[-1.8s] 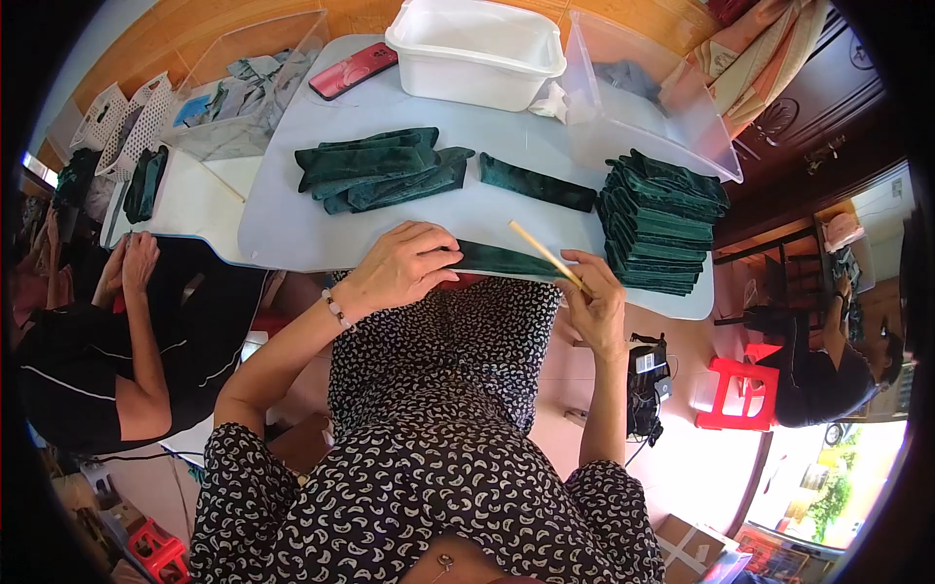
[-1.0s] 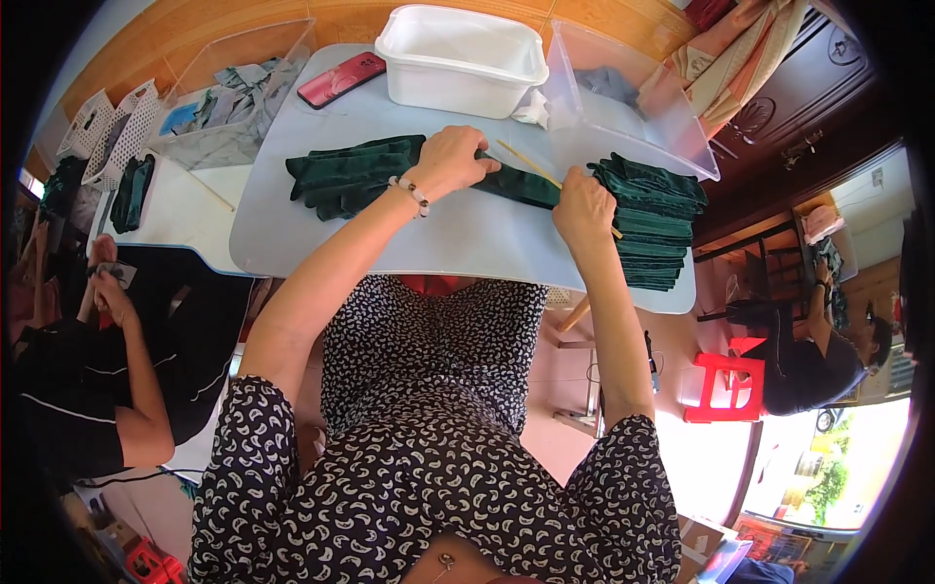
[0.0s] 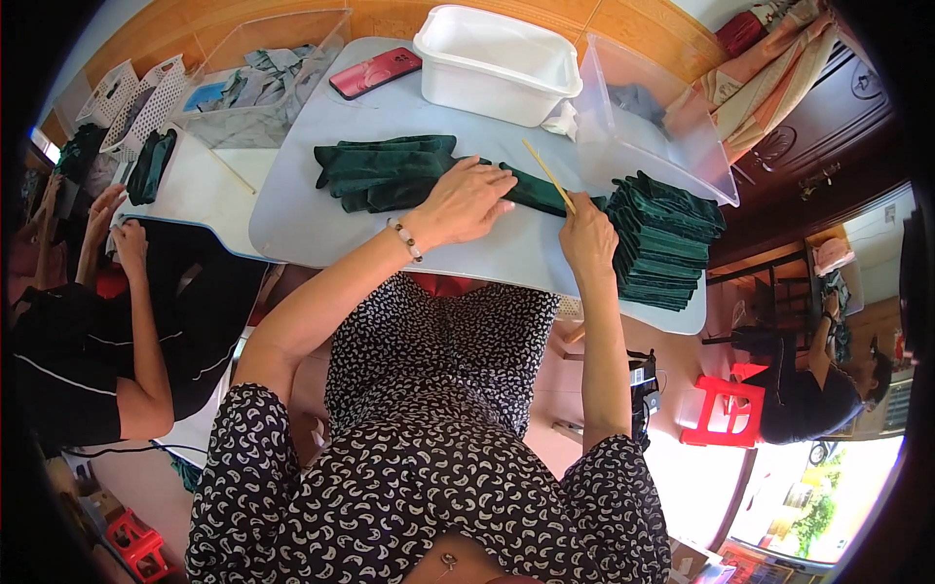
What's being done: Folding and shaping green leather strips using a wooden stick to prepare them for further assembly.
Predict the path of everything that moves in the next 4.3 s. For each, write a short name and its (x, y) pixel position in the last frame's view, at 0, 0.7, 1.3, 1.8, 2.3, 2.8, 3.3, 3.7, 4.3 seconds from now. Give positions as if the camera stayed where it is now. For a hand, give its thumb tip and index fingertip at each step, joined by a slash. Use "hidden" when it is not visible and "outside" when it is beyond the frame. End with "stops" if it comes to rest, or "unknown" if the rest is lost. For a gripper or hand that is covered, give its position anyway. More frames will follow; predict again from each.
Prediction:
wooden stick: (554, 181) (423, 157) (473, 211) (487, 259) (464, 249) (448, 277) (428, 257) (426, 259) (446, 236)
dark green strip: hidden (395, 194) (395, 229) (388, 260) (416, 274) (383, 268) (406, 274) (407, 294) (418, 295)
left hand: (504, 205)/(509, 180) (422, 295)/(432, 289) (392, 227)/(416, 197) (395, 263)/(406, 244) (398, 274)/(413, 243) (382, 271)/(390, 246) (409, 301)/(415, 267) (413, 299)/(413, 278) (425, 308)/(420, 293)
right hand: (574, 214)/(574, 198) (442, 181)/(444, 167) (460, 260)/(460, 278) (479, 306)/(474, 290) (451, 302)/(452, 312) (468, 311)/(463, 302) (434, 300)/(442, 293) (428, 302)/(434, 309) (434, 291)/(434, 304)

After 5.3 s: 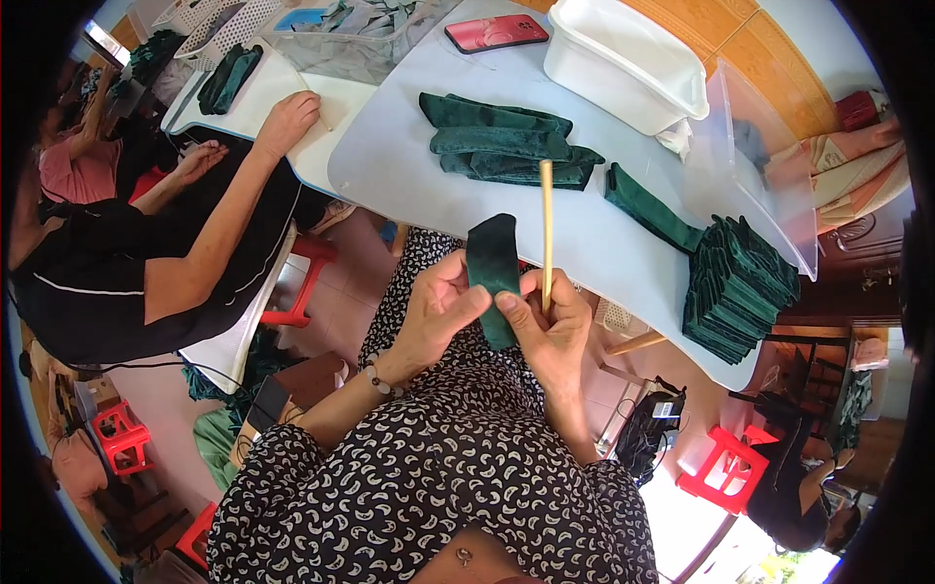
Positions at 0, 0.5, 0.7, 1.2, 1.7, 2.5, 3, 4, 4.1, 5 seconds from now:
wooden stick: (548, 241) (532, 247) (531, 248) (523, 255) (505, 247) (566, 248) (561, 266) (552, 259) (552, 259) (540, 258)
dark green strip: (494, 277) (481, 272) (471, 272) (468, 274) (493, 277) (508, 295) (504, 313) (488, 287) (488, 285) (479, 274)
left hand: (494, 295)/(500, 267) (466, 271)/(474, 254) (482, 287)/(480, 254) (468, 272)/(474, 233) (489, 286)/(491, 232) (490, 280)/(501, 270) (476, 279)/(511, 304) (496, 288)/(503, 260) (492, 283)/(500, 253) (486, 279)/(488, 281)
right hand: (503, 297)/(518, 290) (505, 308)/(508, 289) (506, 311)/(508, 297) (503, 309)/(501, 305) (505, 296)/(495, 304) (524, 298)/(516, 301) (510, 324)/(513, 323) (499, 326)/(510, 322) (506, 316)/(513, 316) (507, 305)/(505, 305)

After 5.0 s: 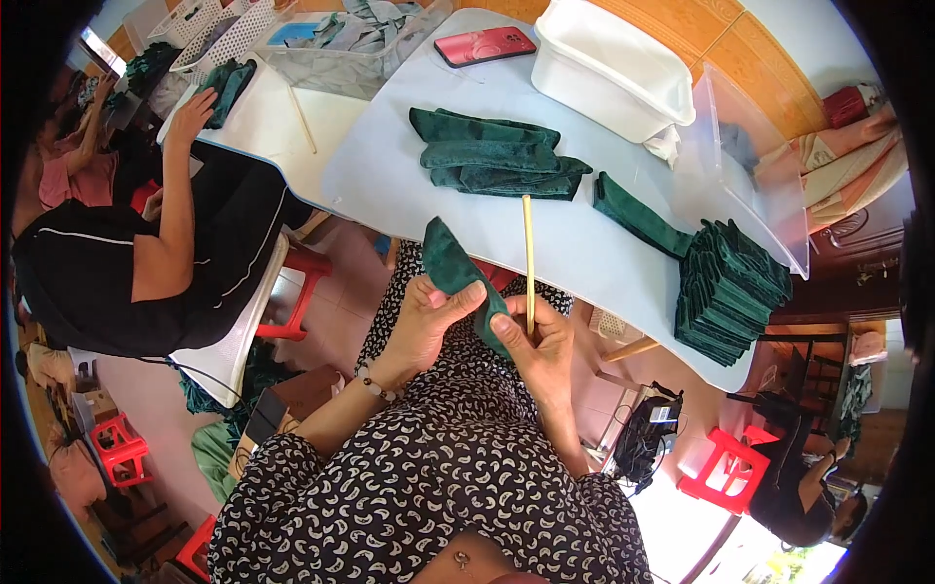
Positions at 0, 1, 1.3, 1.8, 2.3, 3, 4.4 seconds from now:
wooden stick: (530, 267) (518, 317) (516, 317) (531, 326) (522, 326) (515, 314) hidden
dark green strip: (470, 285) (454, 268) (458, 272) (460, 271) (461, 277) (470, 287) (483, 311)
left hand: (477, 289)/(479, 291) (465, 285)/(467, 262) (473, 291)/(472, 255) (477, 297)/(479, 275) (476, 290)/(478, 266) (494, 307)/(494, 261) (496, 304)/(495, 275)
right hand: (499, 314)/(496, 314) (553, 353)/(556, 338) (552, 352)/(555, 337) (566, 358)/(568, 341) (557, 363)/(557, 352) (542, 346)/(544, 339) (509, 331)/(500, 346)

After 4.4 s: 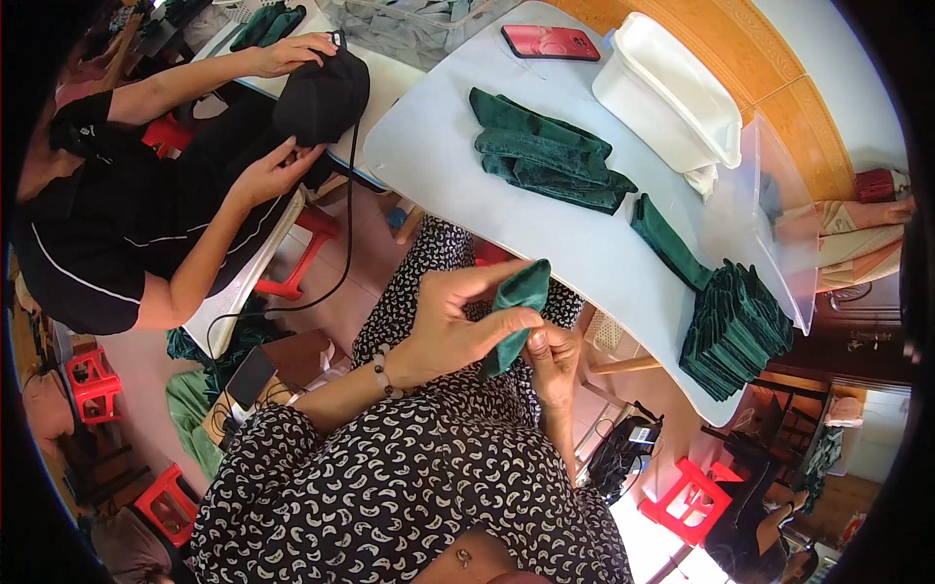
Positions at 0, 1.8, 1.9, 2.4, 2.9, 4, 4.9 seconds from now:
dark green strip: (516, 310) (505, 318) (506, 314) (496, 303) (496, 302) (491, 321) (497, 327)
left hand: (538, 306)/(540, 277) (503, 307)/(512, 287) (505, 306)/(513, 289) (481, 279)/(486, 261) (482, 274)/(491, 252) (487, 294)/(491, 278) (490, 299)/(494, 288)
right hand: (535, 333)/(520, 345) (525, 332)/(510, 340) (524, 330)/(509, 339) (520, 326)/(506, 339) (523, 324)/(508, 331) (519, 330)/(499, 347) (518, 333)/(500, 344)

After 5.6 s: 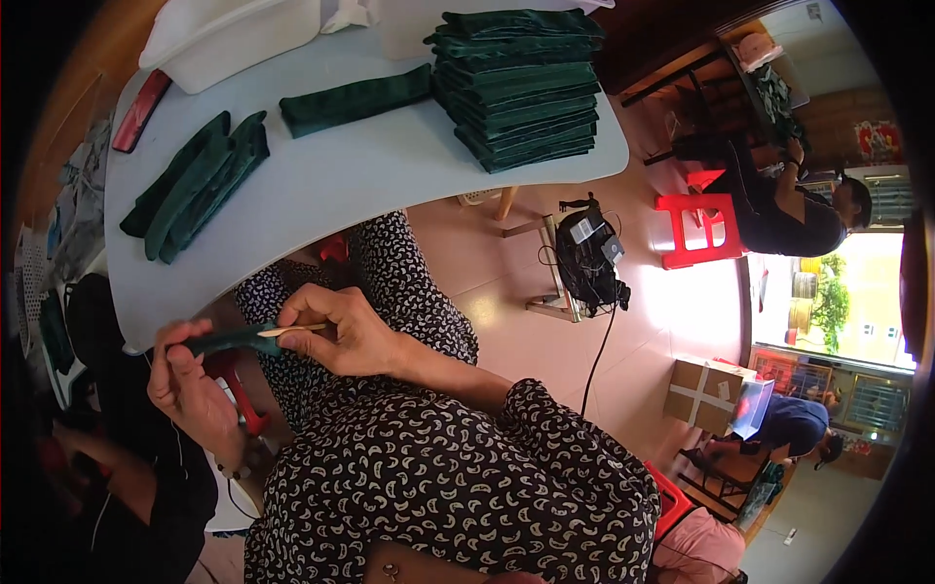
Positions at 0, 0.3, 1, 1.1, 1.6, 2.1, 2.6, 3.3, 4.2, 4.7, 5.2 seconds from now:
wooden stick: (280, 331) (260, 341) hidden hidden hidden hidden hidden (280, 326) hidden hidden (242, 310)
dark green strip: (234, 340) (235, 348) (254, 339) (252, 338) (258, 337) (255, 355) (245, 351) (230, 330) (245, 322) (231, 320) (197, 216)
left hand: (175, 349)/(187, 328) (176, 352)/(190, 337) (221, 341)/(220, 328) (226, 338)/(221, 326) (214, 345)/(206, 328) (217, 356)/(217, 345) (202, 362)/(203, 340) (200, 343)/(203, 323) (208, 349)/(207, 331) (192, 347)/(198, 329) (169, 212)/(182, 249)
right hand: (287, 339)/(287, 320) (274, 344)/(279, 344) (292, 324)/(299, 329) (291, 319)/(300, 328) (302, 323)/(300, 317) (291, 335)/(305, 353) (290, 329)/(298, 340) (277, 328)/(283, 330) (285, 331)/(293, 325) (278, 334)/(289, 329) (253, 295)/(265, 250)

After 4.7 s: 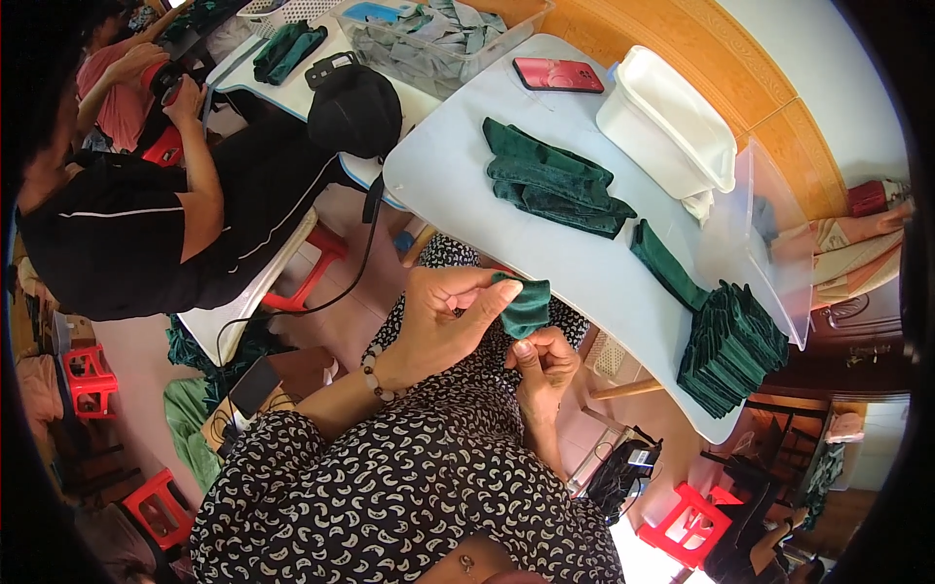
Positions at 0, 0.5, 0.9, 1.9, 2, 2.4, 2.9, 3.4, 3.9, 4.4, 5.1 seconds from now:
wooden stick: hidden (567, 325) (565, 341) (557, 324) (547, 315) (540, 329) (540, 282) (584, 226) (567, 207) (537, 317) (529, 315)
dark green strip: (524, 305) (621, 258) (627, 282) (556, 262) (542, 258) (519, 299) (495, 283) (518, 329) (532, 323) (485, 262) (484, 262)
left hand: (512, 294)/(521, 289) (612, 229)/(574, 243) (646, 260)/(609, 268) (526, 222)/(542, 222) (512, 220)/(529, 211) (516, 269)/(520, 264) (470, 251)/(499, 248) (504, 292)/(519, 290) (529, 335)/(551, 335) (473, 256)/(490, 248) (480, 254)/(488, 241)
right hand: (518, 341)/(523, 346) (583, 327)/(611, 316) (427, 356)/(419, 336) (545, 330)/(566, 323) (554, 329)/(562, 321) (551, 345)/(539, 333) (557, 310)/(513, 297) (541, 313)/(539, 287) (557, 275)/(553, 251) (573, 350)/(563, 342) (571, 357)/(560, 356)

